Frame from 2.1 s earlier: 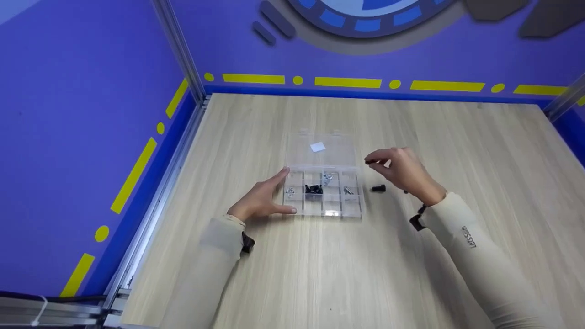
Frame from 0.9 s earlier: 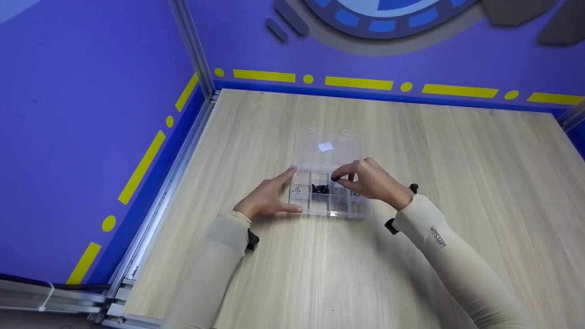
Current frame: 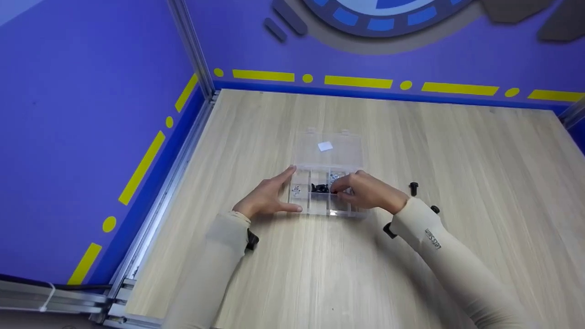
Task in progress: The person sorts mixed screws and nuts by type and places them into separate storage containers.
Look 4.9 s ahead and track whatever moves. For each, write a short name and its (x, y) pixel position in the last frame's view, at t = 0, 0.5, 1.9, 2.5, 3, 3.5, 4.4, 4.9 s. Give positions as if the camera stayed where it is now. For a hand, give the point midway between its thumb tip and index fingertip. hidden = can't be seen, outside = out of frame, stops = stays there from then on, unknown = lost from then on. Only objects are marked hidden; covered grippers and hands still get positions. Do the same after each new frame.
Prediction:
large black bolt: (413, 188) (413, 188) (414, 189) (415, 189) (415, 188) (416, 188) (414, 179) (407, 172)
right hand: (337, 197) (336, 197) (414, 186) (414, 189) (414, 188) (414, 188) (410, 187) (405, 176)

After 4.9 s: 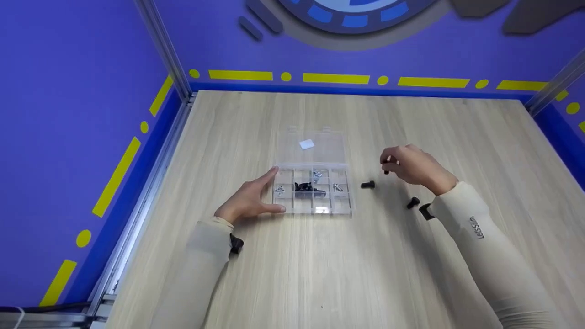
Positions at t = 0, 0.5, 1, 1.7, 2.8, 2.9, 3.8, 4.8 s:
large black bolt: (387, 167) (362, 165) (339, 172) (321, 182) (319, 188) (320, 188) (322, 189) hidden
right hand: (385, 170) (362, 173) (339, 182) (326, 188) (328, 193) (329, 193) (328, 193) (388, 187)

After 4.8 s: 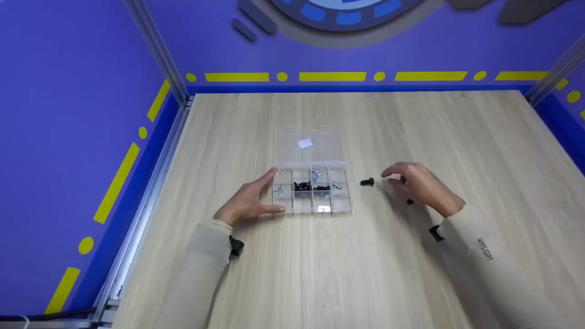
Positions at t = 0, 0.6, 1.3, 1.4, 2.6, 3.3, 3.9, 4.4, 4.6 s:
large black bolt: (410, 201) (414, 200) (415, 201) (416, 202) (370, 178) (338, 175) (326, 179) (324, 182) (323, 183)
right hand: (388, 183) (411, 195) (412, 196) (412, 197) (368, 185) (335, 185) (329, 185) (327, 188) (325, 189)

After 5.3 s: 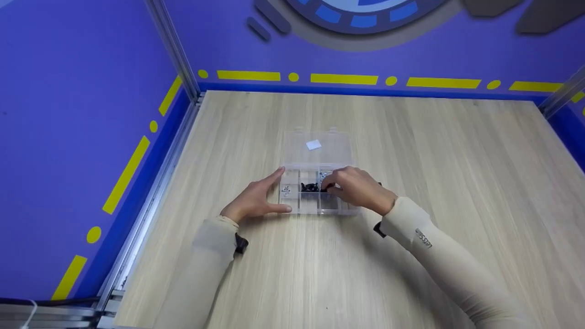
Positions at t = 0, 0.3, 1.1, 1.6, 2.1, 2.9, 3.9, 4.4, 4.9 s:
large black bolt: (378, 184) (378, 184) (378, 184) hidden hidden (376, 186) (400, 188) (400, 185) (384, 174)
right hand: (328, 193) (329, 190) (334, 192) (334, 195) (335, 193) (381, 190) (404, 194) (404, 190) (384, 178)

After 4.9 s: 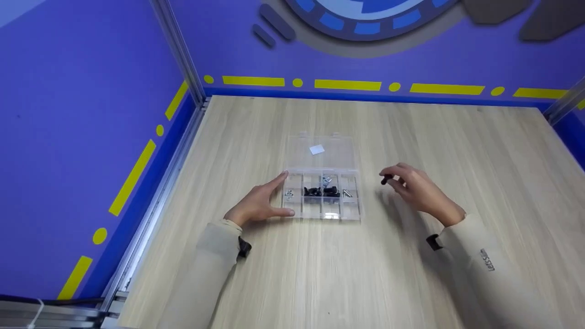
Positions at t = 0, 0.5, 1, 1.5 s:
large black bolt: (387, 179) (354, 176) (332, 179) (328, 191)
right hand: (387, 184) (355, 180) (332, 185) (329, 194)

